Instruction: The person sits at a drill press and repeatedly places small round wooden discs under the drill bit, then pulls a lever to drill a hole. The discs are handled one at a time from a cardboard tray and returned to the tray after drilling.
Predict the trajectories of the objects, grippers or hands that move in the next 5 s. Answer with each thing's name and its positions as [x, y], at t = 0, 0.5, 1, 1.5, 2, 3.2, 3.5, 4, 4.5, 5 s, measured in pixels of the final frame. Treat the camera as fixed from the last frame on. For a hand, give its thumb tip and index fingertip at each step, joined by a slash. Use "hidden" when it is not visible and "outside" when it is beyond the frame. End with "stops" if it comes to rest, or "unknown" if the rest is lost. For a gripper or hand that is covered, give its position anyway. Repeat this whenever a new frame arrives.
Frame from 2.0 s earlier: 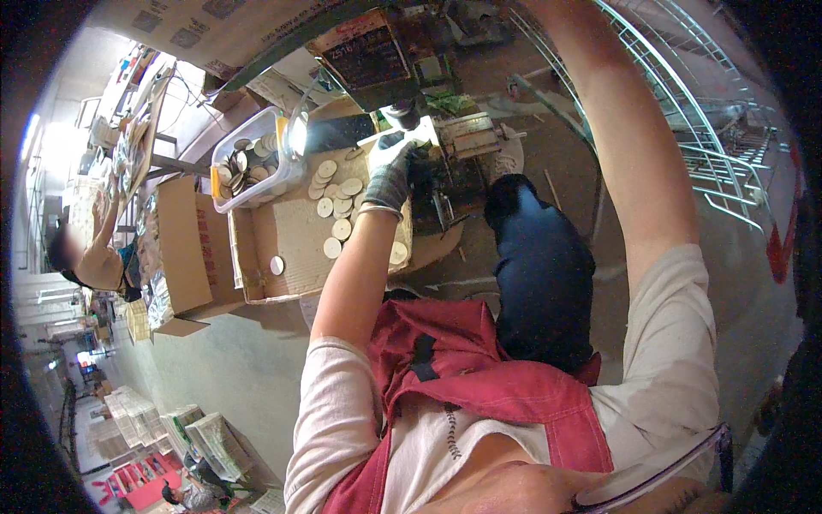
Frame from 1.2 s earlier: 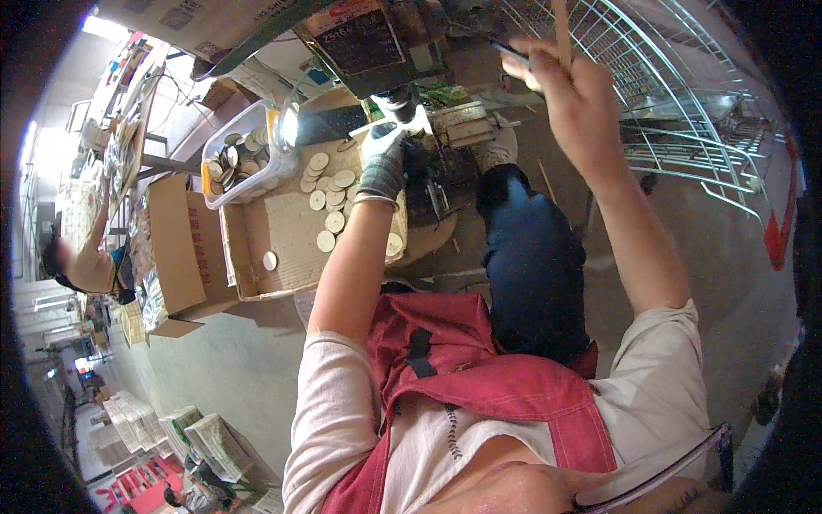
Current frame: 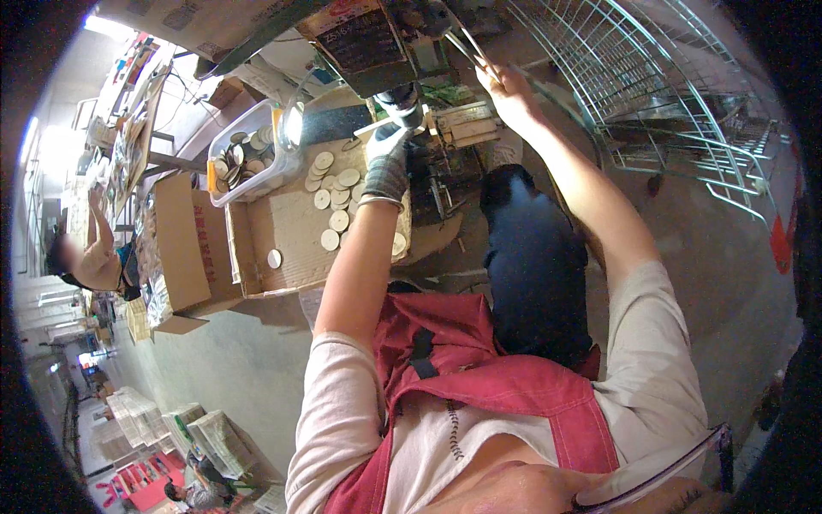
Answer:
thin wooden stick: [473, 42] [521, 28] [612, 15] [592, 13] [602, 6] outside outside [584, 1] stops
stack of wooden discs: [410, 121] [412, 120] [409, 133] [357, 166] [236, 168] [234, 160] hidden hidden hidden hidden
stack of wooden discs: hidden hidden hidden hidden hidden hidden hidden hidden [296, 244] [352, 217]
single wooden disc: [275, 258] [275, 258] [275, 258] [275, 258] [275, 258] [275, 258] [275, 258] [275, 258] [293, 253] hidden
left hand: [411, 127]/[407, 125] [411, 128]/[411, 125] [418, 127]/[414, 132] [346, 179]/[356, 178] [226, 173]/[227, 171] [221, 167]/[224, 167] [270, 247]/[264, 242] [283, 261]/[272, 255] [313, 255]/[306, 245] [366, 236]/[358, 216]
right hand: [481, 75]/[476, 69] outside [572, 16]/[535, 20] [549, 31]/[515, 38] [557, 31]/[526, 42] [532, 29]/[498, 45] [532, 32]/[500, 49] [538, 31]/[503, 47] stops

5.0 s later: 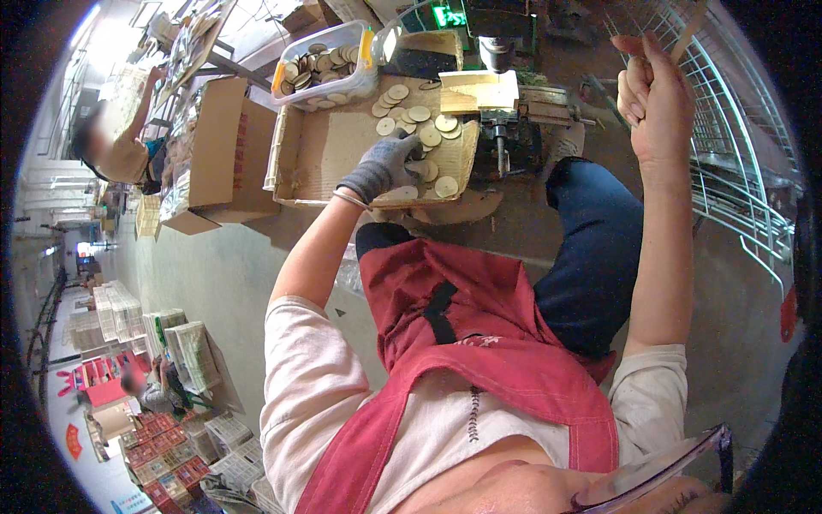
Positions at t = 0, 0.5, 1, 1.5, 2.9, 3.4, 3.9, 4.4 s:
thin wooden stick: [687, 32] [689, 35] [686, 33] hidden [503, 163] [483, 126] [501, 145] [590, 113]
stack of wooden discs: [410, 152] [380, 162] [381, 177] [394, 153] [384, 136] [431, 141] [465, 108] [480, 90]
left hand: [417, 174]/[415, 153] [390, 174]/[377, 153] [389, 188]/[382, 170] [403, 165]/[388, 143] [392, 141]/[385, 138] [433, 141]/[429, 135] [472, 106]/[468, 104] [473, 90]/[475, 83]

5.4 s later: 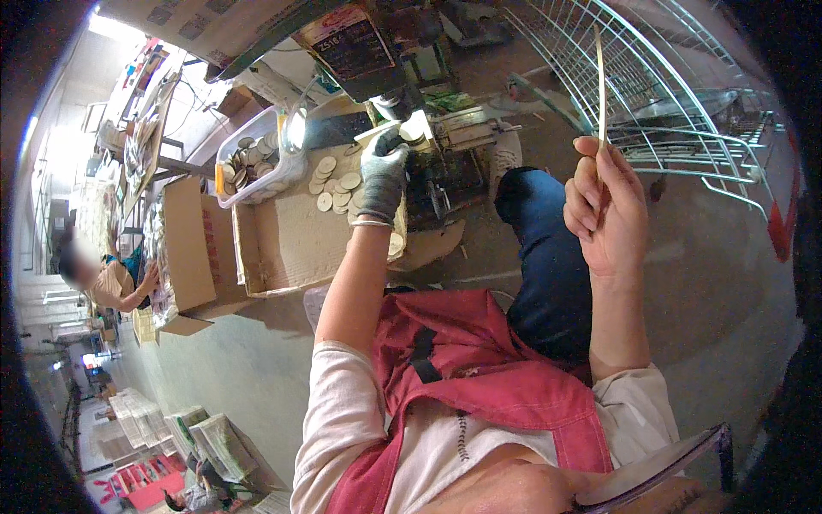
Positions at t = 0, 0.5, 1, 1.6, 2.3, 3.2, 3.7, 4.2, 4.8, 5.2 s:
thin wooden stick: [601, 90] [607, 89] [586, 89] hidden hidden [469, 45] [545, 15] outside outside outside
drill press feed lever: hidden hidden hidden hidden hidden [456, 54] [490, 38] hidden hidden hidden
stack of wooden discs: [411, 130] [410, 131] [410, 131] [415, 129] [415, 129] [410, 127] [413, 127] [398, 147] [233, 169] hidden
left hand: [407, 145]/[398, 127] [421, 141]/[406, 131] [407, 137]/[406, 139] [415, 136]/[411, 131] [413, 137]/[411, 133] [412, 137]/[409, 133] [413, 135]/[408, 131] [413, 130]/[414, 135] [227, 166]/[232, 165] [351, 179]/[342, 174]
right hand: [609, 149]/[579, 144] [615, 152]/[587, 145] [602, 149]/[572, 143] outside outside [478, 80]/[472, 75] [510, 31]/[499, 45] [522, 7]/[508, 23] [507, 18]/[482, 29] [479, 24]/[460, 38]

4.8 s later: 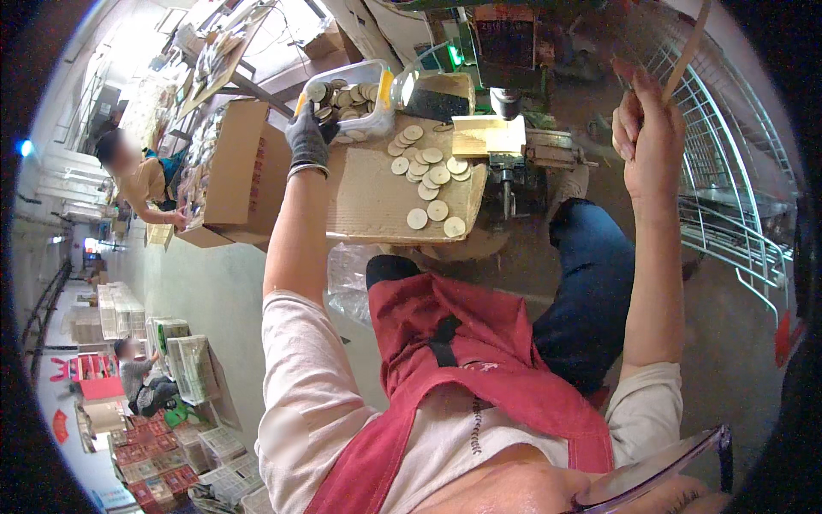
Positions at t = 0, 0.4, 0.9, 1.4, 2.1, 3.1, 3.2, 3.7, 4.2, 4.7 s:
thin wooden stick: [687, 51] [657, 52] [649, 57] [648, 67] [651, 76] [641, 72] [641, 72] [640, 73] [644, 61] [648, 59]
stack of wooden discs: hidden [425, 154] [415, 174] [397, 174] [411, 177] [417, 212] [417, 212] [420, 215] [379, 209] [381, 205]
left hand: [315, 97]/[319, 98] [430, 153]/[421, 146] [422, 183]/[405, 168] [416, 177]/[405, 168] [424, 181]/[411, 163] [427, 227]/[419, 202] [427, 227]/[419, 202] [425, 231]/[419, 210] [382, 217]/[370, 198] [385, 211]/[374, 194]
right hand: [641, 73]/[616, 72] [617, 68]/[595, 71] [613, 69]/[591, 74] [615, 72]/[593, 71] [619, 79]/[610, 97] [612, 75]/[596, 85] stops

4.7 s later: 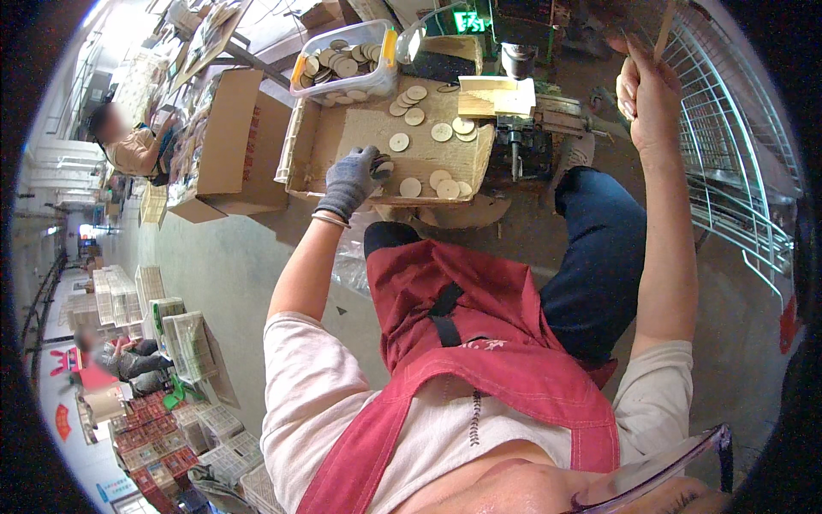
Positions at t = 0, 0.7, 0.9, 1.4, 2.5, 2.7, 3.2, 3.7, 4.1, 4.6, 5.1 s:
thin wooden stick: [665, 30] [664, 30] [672, 40] [623, 104] [511, 138] [524, 141] [527, 143] [606, 104] [709, 113] [682, 101] [547, 65]
stack of wooden discs: [383, 167] [397, 162] [412, 154] [401, 156] [451, 127] [473, 114] [494, 100] [503, 93] [509, 91] stops
left hand: [386, 173]/[375, 156] [403, 168]/[392, 149] [418, 163]/[408, 144] [411, 161]/[400, 147] [456, 130]/[447, 120] [475, 114]/[469, 108] [499, 97]/[494, 98] [490, 96]/[489, 94] [504, 105]/[501, 90] [513, 106]/[502, 95] [514, 110]/[503, 101]
right hand: [630, 42]/[612, 46] [631, 42]/[611, 46] [642, 49]/[631, 56] [605, 156]/[594, 156] [508, 168]/[509, 138] [519, 167]/[523, 137] [523, 180]/[531, 150] [594, 169]/[607, 131] [694, 169]/[706, 128] [674, 157]/[677, 121] [545, 91]/[551, 90]

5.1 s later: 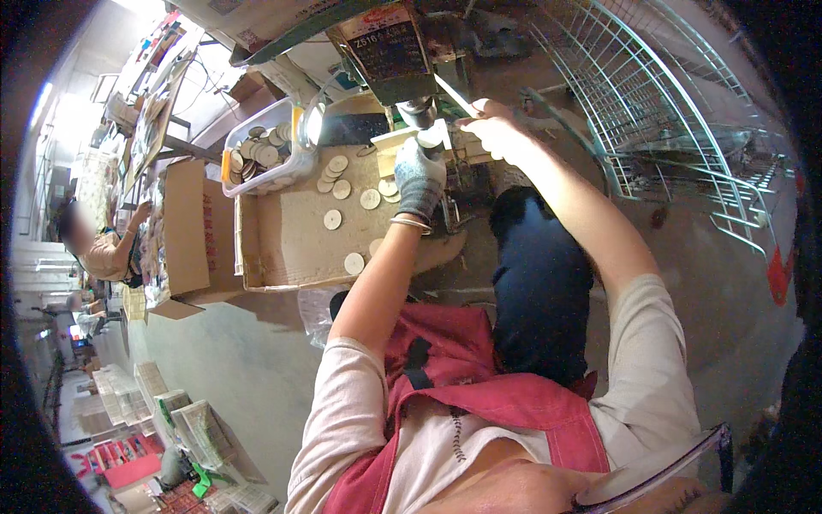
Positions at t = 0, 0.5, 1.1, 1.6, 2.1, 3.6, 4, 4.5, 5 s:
stack of wooden discs: [430, 136] [429, 141] [444, 125] [444, 125] [440, 127] [424, 136] [448, 124] stops
left hand: [437, 153]/[423, 146] [435, 146]/[433, 144] [433, 129]/[438, 138] [438, 125]/[435, 140] [436, 123]/[428, 141] [441, 123]/[438, 127] [439, 118]/[433, 128] stops
right hand: [460, 126]/[467, 120] [428, 134]/[439, 131] [437, 127]/[447, 127] [438, 124]/[449, 129] [441, 127]/[443, 128] [440, 128]/[446, 131] [443, 118]/[461, 125] stops

